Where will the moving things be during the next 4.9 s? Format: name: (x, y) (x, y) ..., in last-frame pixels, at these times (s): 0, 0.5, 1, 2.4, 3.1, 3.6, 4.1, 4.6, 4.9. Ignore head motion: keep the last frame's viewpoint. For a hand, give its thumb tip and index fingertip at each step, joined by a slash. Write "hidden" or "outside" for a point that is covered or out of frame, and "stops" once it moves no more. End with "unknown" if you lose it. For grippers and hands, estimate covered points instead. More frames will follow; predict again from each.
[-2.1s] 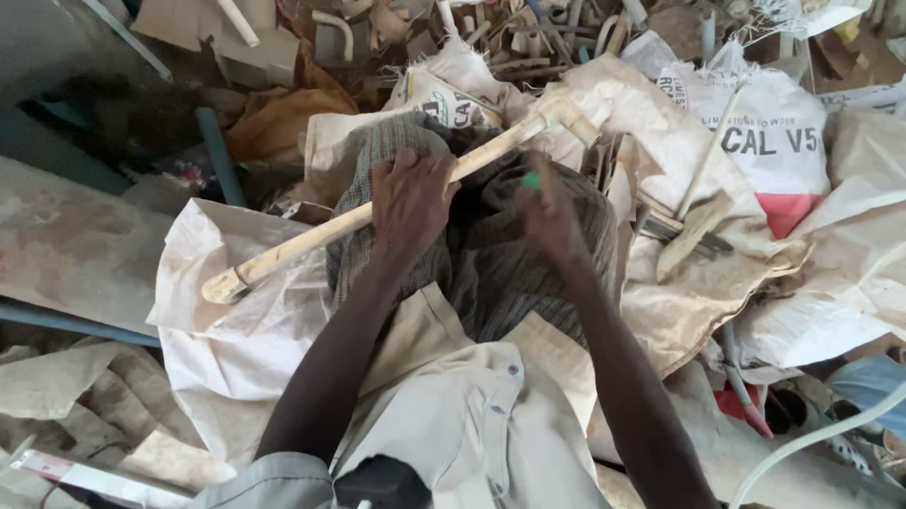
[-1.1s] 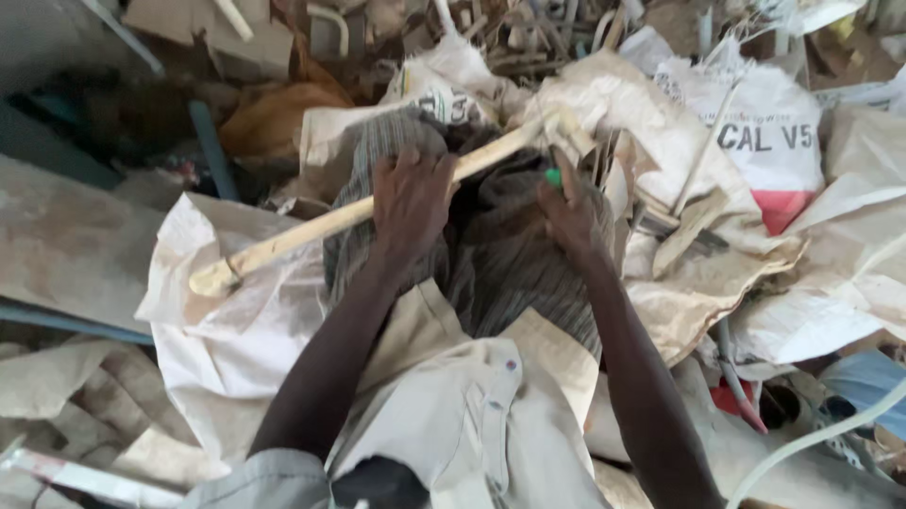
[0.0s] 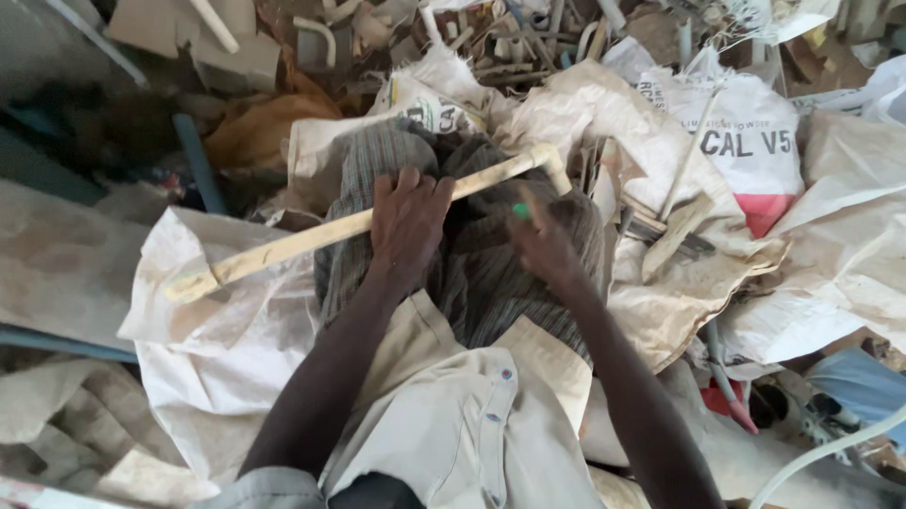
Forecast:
cream plastic pipe with elbow ends: (365, 222) (372, 214) (360, 226) (365, 219) (369, 218) (373, 213) (367, 216) (371, 200) (375, 207)
knife with green handle: (518, 205) (535, 185) (520, 202) (528, 191) (534, 190) (512, 201) (547, 177) (507, 218) (542, 186)
right hand: (519, 209)/(529, 176) (525, 206)/(544, 171) (520, 209)/(531, 182) (517, 203)/(527, 173) (527, 202)/(539, 172) (521, 216)/(525, 183) (525, 205)/(540, 177) (511, 226)/(516, 186) (526, 206)/(536, 177)

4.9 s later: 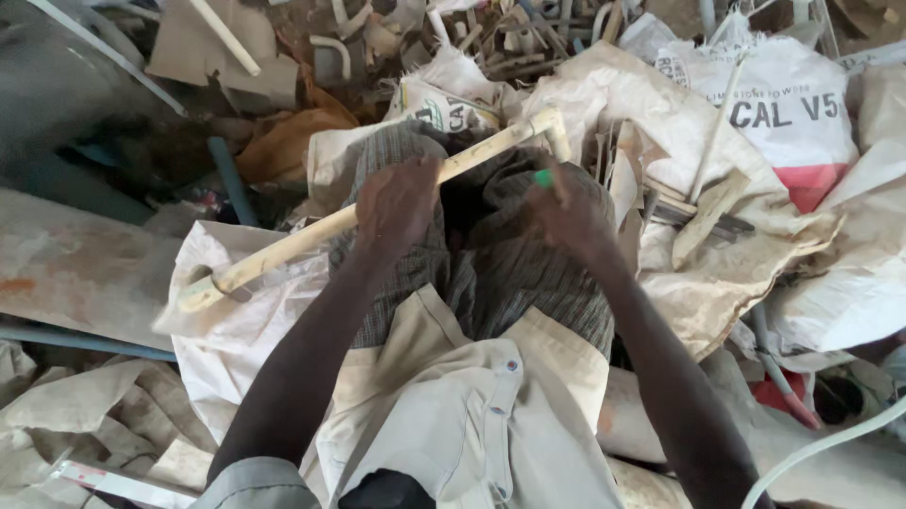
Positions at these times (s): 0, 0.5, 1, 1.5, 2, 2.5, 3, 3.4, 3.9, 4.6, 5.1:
cream plastic pipe with elbow ends: (374, 206) (392, 201) (385, 208) (377, 213) (382, 207) (383, 210) (380, 212) (384, 212) (388, 212) (381, 213) (383, 201)
knife with green handle: (541, 173) (490, 200) (549, 158) (518, 180) (554, 153) (549, 149) (505, 184) (505, 194) (482, 204) (509, 192) (491, 196)
right hand: (526, 194)/(535, 164) (499, 197)/(508, 158) (526, 190)/(538, 158) (520, 181)/(530, 141) (539, 177)/(551, 148) (538, 181)/(555, 156) (503, 189)/(516, 155) (507, 200)/(516, 166) (490, 211)/(498, 193) (504, 210)/(506, 181) (501, 226)/(510, 200)

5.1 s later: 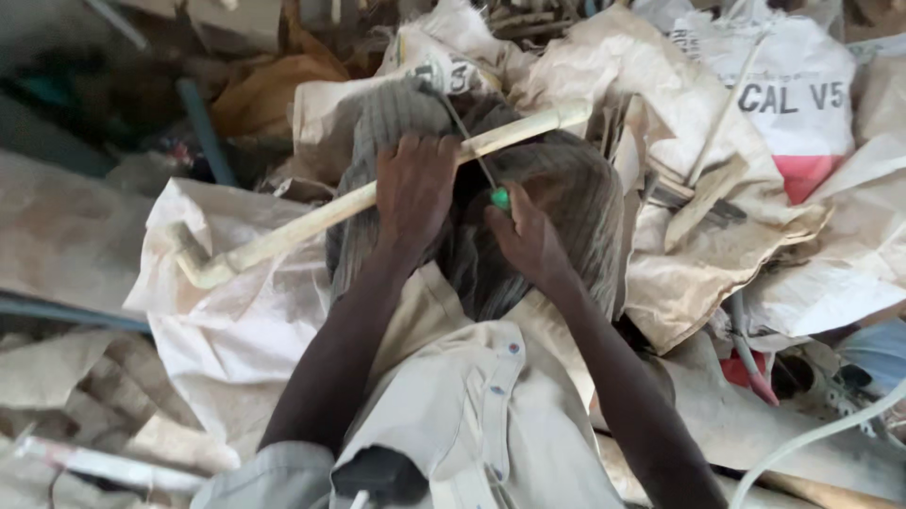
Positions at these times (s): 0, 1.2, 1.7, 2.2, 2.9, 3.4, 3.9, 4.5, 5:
cream plastic pipe with elbow ends: (388, 188) (386, 180) (373, 201) (373, 195) (414, 189) (404, 198) (396, 208) stops
knife with green handle: (495, 188) (508, 179) (540, 169) (555, 153) (506, 193) (556, 156) (557, 148) (508, 181) (542, 156)
right hand: (504, 220)/(514, 193) (507, 196)/(519, 169) (520, 206)/(522, 173) (525, 202)/(531, 175) (516, 204)/(515, 179) (545, 181)/(555, 154) (554, 163)/(561, 161) (513, 195)/(521, 178) (533, 169)/(539, 157)

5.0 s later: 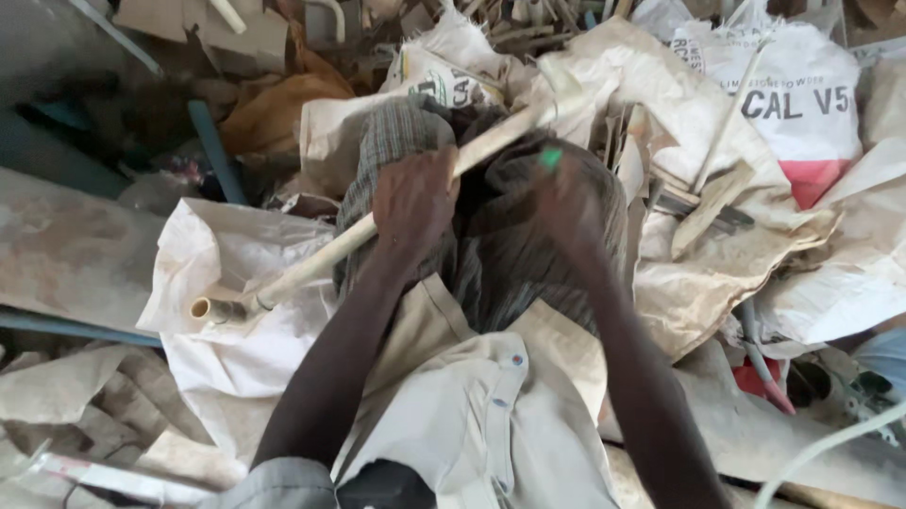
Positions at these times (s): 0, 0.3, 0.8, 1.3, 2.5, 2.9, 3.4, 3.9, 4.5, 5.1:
cream plastic pipe with elbow ends: (405, 202) (410, 197) (401, 206) (395, 210) (391, 213) (390, 210) (403, 199) (390, 212) (388, 213) (396, 208)
knife with green handle: (549, 151) (510, 176) (544, 155) (554, 144) (540, 172) (544, 166) (502, 196) (509, 193) (545, 165) (495, 198)
right hand: (540, 164)/(546, 151) (512, 194)/(522, 174) (535, 177)/(544, 166) (542, 169)/(558, 156) (530, 189)/(539, 178) (535, 180)/(542, 179) (511, 200)/(516, 195) (521, 197)/(527, 189) (529, 192)/(533, 194) (495, 211)/(505, 194)

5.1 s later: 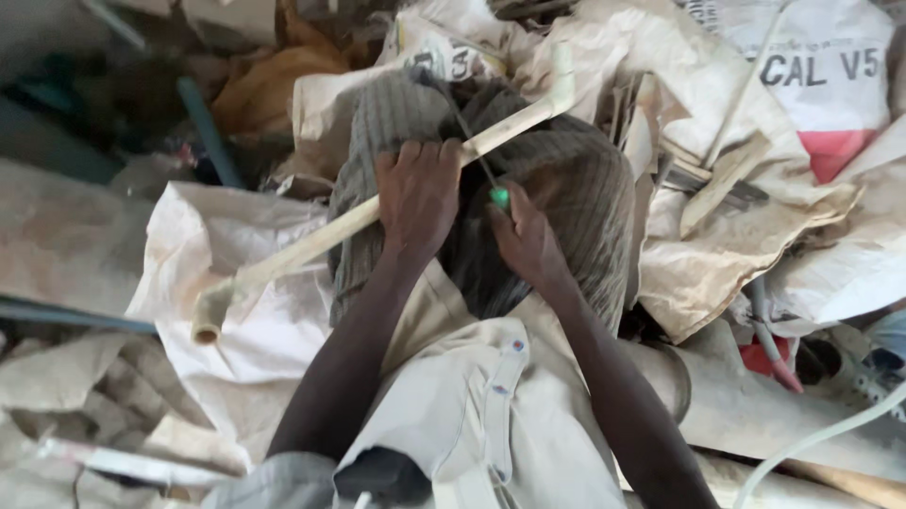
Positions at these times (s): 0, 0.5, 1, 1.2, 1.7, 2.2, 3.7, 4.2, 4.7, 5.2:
cream plastic pipe with elbow ends: (392, 199) (396, 190) (398, 192) (402, 189) (388, 211) (424, 181) (410, 184) (360, 205) (390, 200) (390, 192)
knife with green handle: (495, 187) (550, 145) (567, 128) (491, 178) (525, 164) (541, 152) (473, 188) (524, 160) (538, 154) (504, 178)
left hand: (453, 165)/(452, 166) (452, 160)/(452, 141) (459, 155)/(456, 136) (460, 155)/(454, 136) (458, 173)/(455, 157) (442, 181)/(436, 175) (431, 174)/(424, 165) (428, 179)/(416, 169) (463, 168)/(461, 150) (462, 161)/(461, 149)
right hand: (495, 201)/(506, 183) (536, 172)/(551, 164) (543, 167)/(549, 147) (508, 209)/(509, 190) (526, 183)/(531, 174) (526, 174)/(528, 176) (479, 200)/(484, 184) (504, 183)/(513, 175) (529, 167)/(531, 170) (504, 189)/(514, 178)

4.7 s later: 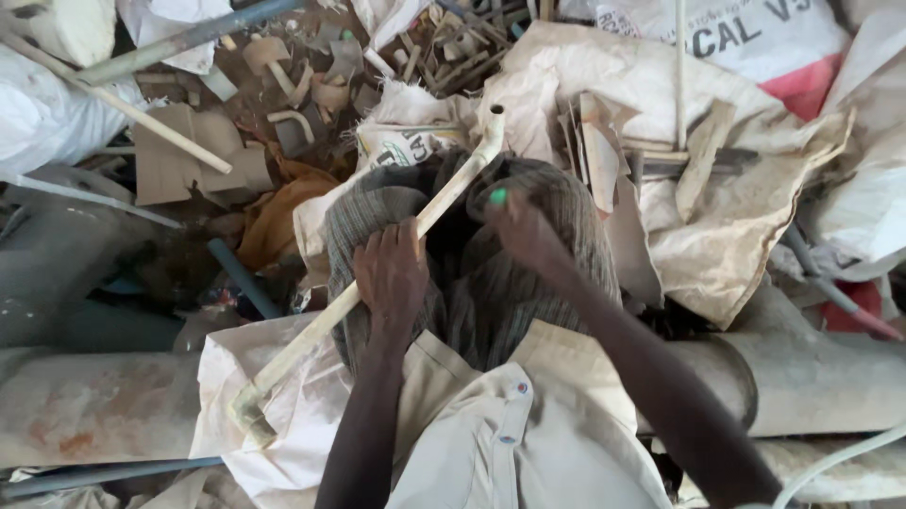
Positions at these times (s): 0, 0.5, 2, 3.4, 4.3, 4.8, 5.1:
knife with green handle: (497, 192) (471, 225) (480, 207) (464, 222) (489, 204) (454, 230) (478, 216)
right hand: (491, 207)/(498, 207) (473, 235)/(482, 221) (479, 228)/(478, 222) (470, 236)/(472, 233) (474, 225)/(474, 229) (467, 237)/(469, 235) (473, 230)/(475, 229)

